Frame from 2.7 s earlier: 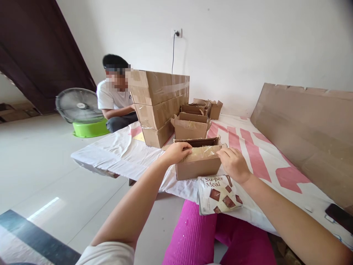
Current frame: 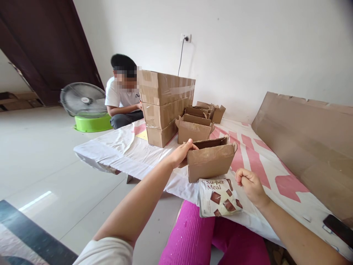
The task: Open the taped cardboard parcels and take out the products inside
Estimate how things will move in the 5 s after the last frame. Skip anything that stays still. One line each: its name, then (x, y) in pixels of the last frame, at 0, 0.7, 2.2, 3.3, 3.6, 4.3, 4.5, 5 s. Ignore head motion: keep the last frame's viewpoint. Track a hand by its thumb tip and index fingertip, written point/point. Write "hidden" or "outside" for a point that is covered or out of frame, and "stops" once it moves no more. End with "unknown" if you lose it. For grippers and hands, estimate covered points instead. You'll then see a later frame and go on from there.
small open cardboard box: (210, 160) (206, 154) (216, 173) (212, 172) (213, 172) stops
left hand: (193, 138)/(198, 152) (207, 162)/(198, 142) (216, 190)/(210, 191) (213, 190)/(209, 191) (216, 194)/(211, 189) (224, 210)/(216, 209) (217, 202)/(209, 203) (220, 181)/(217, 183)
right hand: (240, 180)/(239, 184) (237, 200)/(235, 205) (235, 178)/(229, 175) (223, 171)/(221, 174) (222, 180)/(224, 183) (231, 209)/(221, 211) (235, 202)/(228, 198) (229, 178)/(225, 175)

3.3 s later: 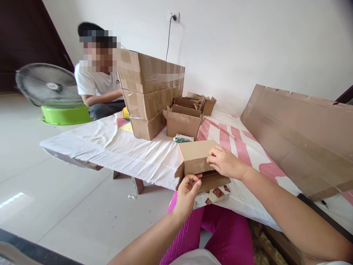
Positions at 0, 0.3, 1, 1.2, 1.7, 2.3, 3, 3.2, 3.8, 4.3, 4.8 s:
left hand: (201, 180)/(197, 182) (203, 183)/(199, 179) (211, 198)/(204, 197) (205, 191)/(197, 193) (208, 171)/(205, 173) (204, 167)/(204, 175) (203, 167)/(203, 175) (203, 167)/(203, 176) (203, 167)/(203, 175) (200, 165)/(201, 174) (201, 165)/(200, 174)
right hand: (212, 162)/(210, 165) (210, 169)/(212, 172) (217, 196)/(209, 199) (222, 190)/(215, 186) (217, 168)/(213, 165) (208, 164)/(208, 166) (211, 163)/(210, 166) (212, 162)/(210, 164) (204, 166)/(207, 167) (211, 164)/(204, 162) (217, 170)/(213, 171)

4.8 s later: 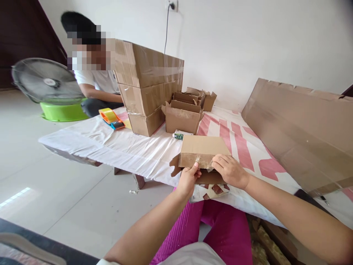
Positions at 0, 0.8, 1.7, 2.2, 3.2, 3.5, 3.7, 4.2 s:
small open cardboard box: (202, 157) (205, 157) (205, 159) (206, 159) (209, 159) (207, 157) (201, 153) (203, 153)
scrap of clear packing tape: (210, 166) (220, 168) (218, 174) (229, 176) (239, 176) (243, 175) (267, 190) (217, 202)
left hand: (199, 162)/(199, 170) (201, 163)/(200, 170) (199, 163)/(197, 170) (201, 163)/(199, 170) (203, 162)/(200, 169) (198, 160)/(196, 167) (194, 157)/(192, 162) (221, 208)/(216, 200)
right hand: (216, 166)/(212, 167) (228, 164)/(224, 170) (221, 170)/(215, 171) (232, 172)/(225, 174) (246, 181)/(243, 182) (253, 183)/(250, 185) (266, 189)/(264, 188) (223, 204)/(223, 202)

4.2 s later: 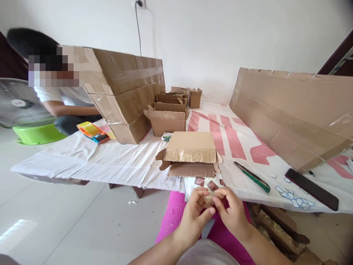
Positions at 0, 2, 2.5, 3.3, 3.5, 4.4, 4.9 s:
small open cardboard box: (191, 152) (191, 152) (192, 152) (180, 134) stops
Super Meal pouches: (204, 184) (204, 184) (204, 184) (206, 181) (205, 180) (206, 181) (204, 175)
left hand: (211, 204)/(208, 196) (175, 180)/(175, 174) (172, 163)/(163, 166) (144, 138)/(138, 138) (180, 167)/(177, 158) (185, 166)/(183, 160) (188, 189)/(184, 169)
right hand: (215, 199)/(215, 197) (255, 217)/(254, 214) (216, 161)/(216, 164) (216, 163)/(215, 165) stops

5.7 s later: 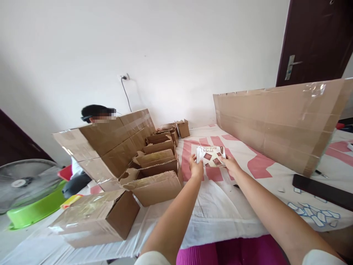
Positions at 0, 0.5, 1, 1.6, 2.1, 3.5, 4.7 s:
Super Meal pouches: (211, 156) (180, 205) (162, 201) (163, 198) (161, 197) stops
left hand: (201, 161)/(196, 155) (179, 212)/(171, 204) (156, 214)/(149, 209) (171, 206)/(155, 194) (167, 206)/(151, 197) stops
right hand: (218, 157)/(217, 157) (196, 215)/(191, 200) (190, 205)/(187, 203) (190, 207)/(187, 207) stops

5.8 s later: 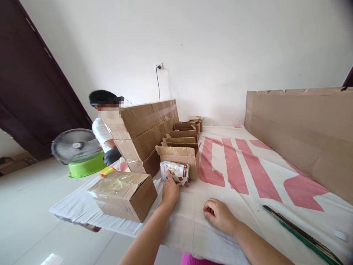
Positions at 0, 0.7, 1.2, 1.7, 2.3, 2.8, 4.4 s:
small taped cardboard parcel: (124, 195) (124, 195) (124, 195) (124, 195) (228, 218) (247, 220) (233, 218)
green utility knife: (303, 236) (303, 236) (303, 236) (303, 236) (303, 236) hidden (257, 205)
left hand: (178, 183)/(167, 170) (183, 181)/(181, 169) (183, 190)/(182, 174) (81, 190)/(89, 188) (191, 223)/(192, 220) (212, 237)/(213, 221) (211, 236)/(213, 222)
right hand: (208, 214)/(205, 214) (208, 215)/(205, 214) (208, 212)/(206, 213) (205, 211)/(205, 213) (263, 249)/(253, 226) (309, 237)/(299, 225) (257, 208)/(252, 209)

